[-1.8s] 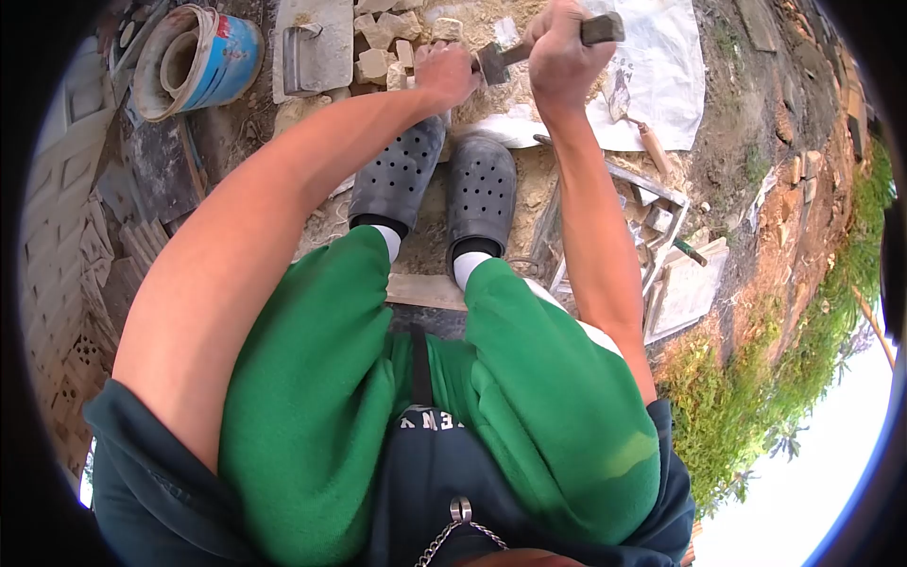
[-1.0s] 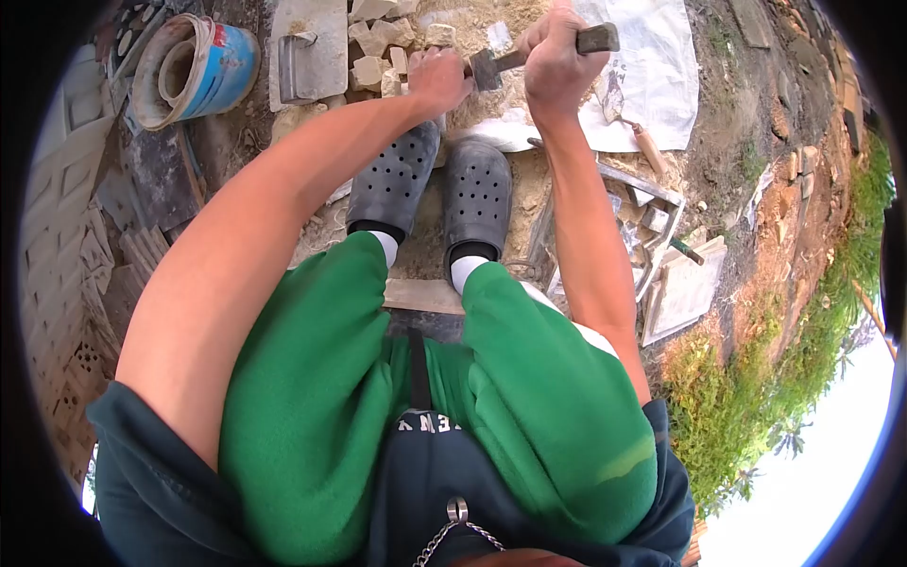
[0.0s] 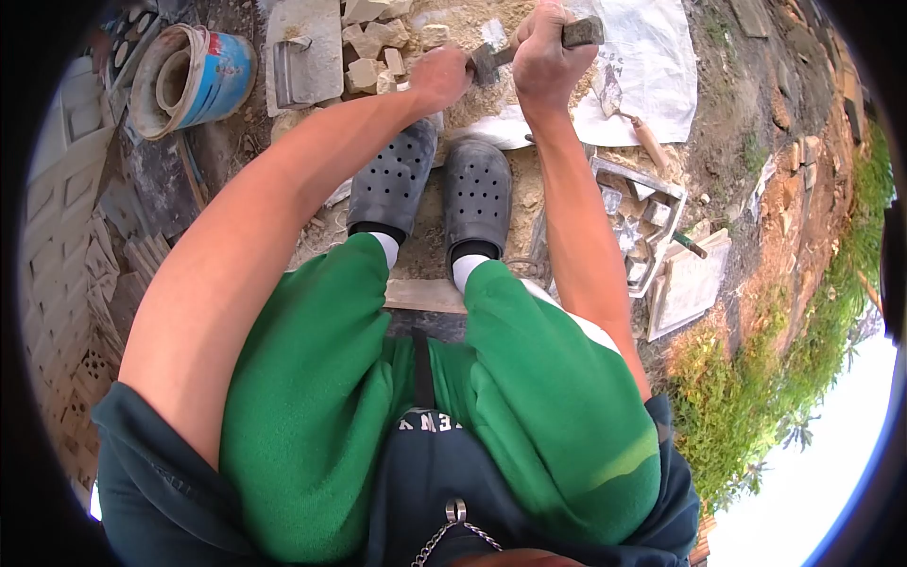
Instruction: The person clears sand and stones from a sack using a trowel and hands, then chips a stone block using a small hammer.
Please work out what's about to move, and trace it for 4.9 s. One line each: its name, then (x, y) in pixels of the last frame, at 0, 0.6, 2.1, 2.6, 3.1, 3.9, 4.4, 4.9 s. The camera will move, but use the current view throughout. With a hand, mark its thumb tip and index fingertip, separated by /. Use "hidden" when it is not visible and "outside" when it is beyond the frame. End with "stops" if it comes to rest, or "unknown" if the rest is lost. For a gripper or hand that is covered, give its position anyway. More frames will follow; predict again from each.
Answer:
small hammer with wooden handle: (523, 51) (545, 37) (557, 72) (554, 71) (543, 71) (567, 26) (567, 46) (563, 76)
left hand: (470, 71)/(465, 69) (465, 66)/(463, 62) (456, 68)/(459, 57) (465, 88)/(451, 87) (464, 86)/(451, 85) (487, 48)/(503, 34) (508, 62)/(496, 59) (475, 75)/(469, 75)
right hand: outside/(540, 34) outside/(558, 22) (576, 27)/(556, 63) (581, 18)/(554, 62) (567, 19)/(542, 63) outside/(589, 10) (594, 4)/(584, 44) (609, 36)/(594, 85)

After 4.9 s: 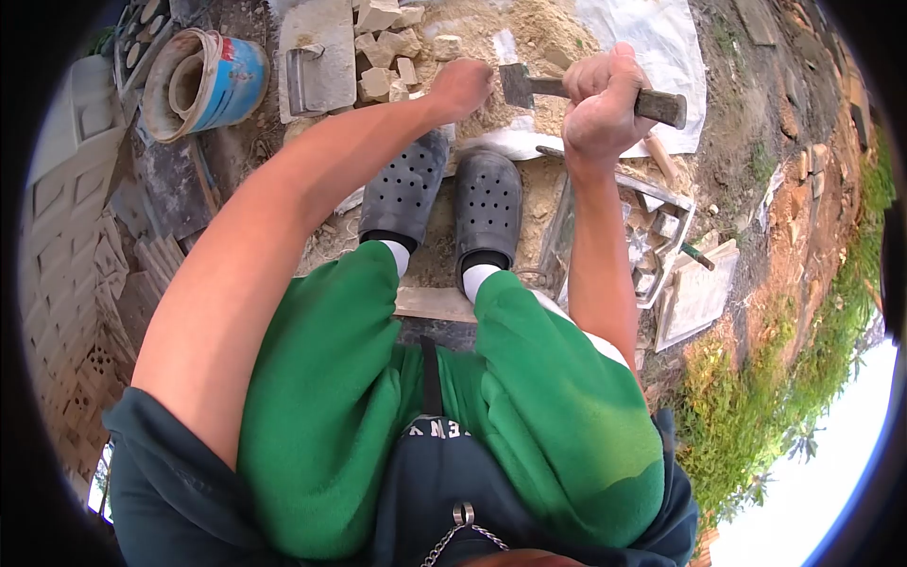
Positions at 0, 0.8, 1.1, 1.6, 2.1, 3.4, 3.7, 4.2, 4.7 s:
small hammer with wooden handle: (574, 91) (528, 64) (533, 82) (529, 107) (537, 116) (537, 83) (518, 85) (570, 85) (548, 79)
left hand: (486, 86)/(480, 86) (469, 63)/(470, 57) (443, 81)/(443, 81) (464, 116)/(459, 111) (457, 110)/(460, 108) (466, 125)/(456, 115) (465, 121)/(460, 114) (475, 86)/(481, 79) (476, 104)/(468, 98)
right hand: (619, 50)/(604, 99) (535, 19)/(521, 55) (552, 34)/(540, 78) (546, 65)/(531, 106) (564, 74)/(541, 115) (559, 37)/(543, 80) (519, 38)/(509, 74) (611, 40)/(597, 87) (573, 24)/(558, 72)

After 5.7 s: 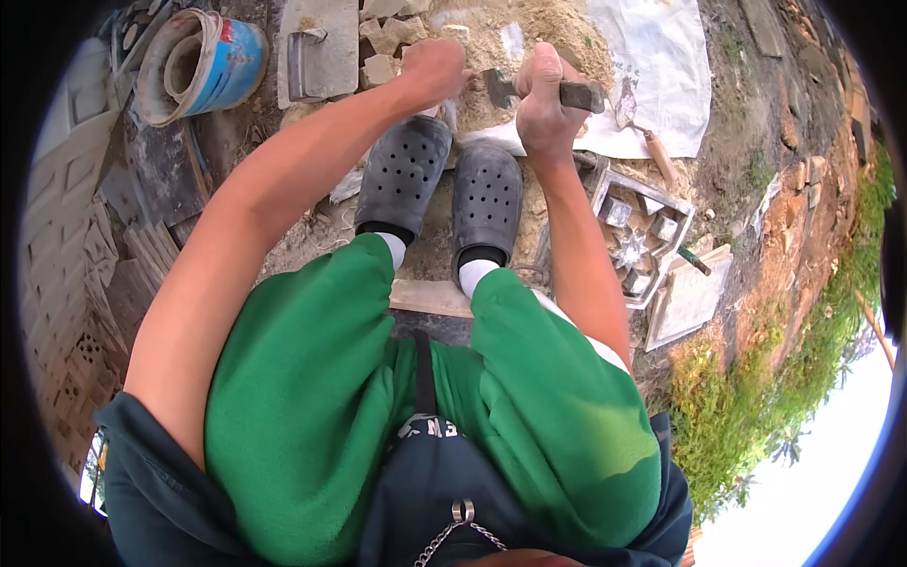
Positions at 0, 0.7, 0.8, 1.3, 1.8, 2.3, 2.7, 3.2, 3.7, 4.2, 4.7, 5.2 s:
small hammer with wooden handle: (533, 91) (629, 108) (656, 109) (618, 63) (572, 48) (553, 55) (588, 59) (621, 70) (626, 64) (604, 61) (596, 65) (623, 73)
left hand: (474, 76)/(443, 73) (482, 98)/(472, 73) (485, 95)/(477, 67) (476, 88)/(474, 67) (475, 87)/(471, 67) (475, 90)/(472, 71) (473, 92)/(471, 77) (482, 92)/(476, 70) (480, 93)/(479, 76) (480, 91)/(469, 84) stops
right hand: (544, 49)/(534, 93) (695, 80)/(664, 128) (745, 74)/(707, 131) (683, 15)/(656, 76) outside/(591, 37) (567, 5)/(557, 39) (621, 3)/(597, 48) (673, 19)/(654, 74) (686, 21)/(650, 63) (650, 15)/(619, 55) (629, 18)/(598, 63) (660, 24)/(645, 78)

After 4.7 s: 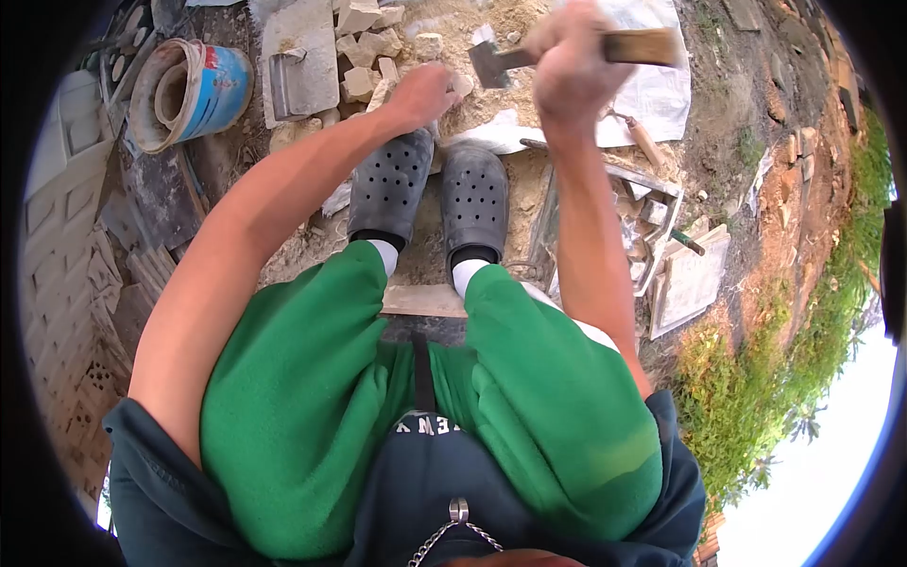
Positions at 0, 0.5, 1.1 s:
small hammer with wooden handle: (550, 54) (578, 58) (539, 83)
right hand: (576, 3)/(552, 52) (609, 4)/(601, 60) (571, 56)/(550, 83)

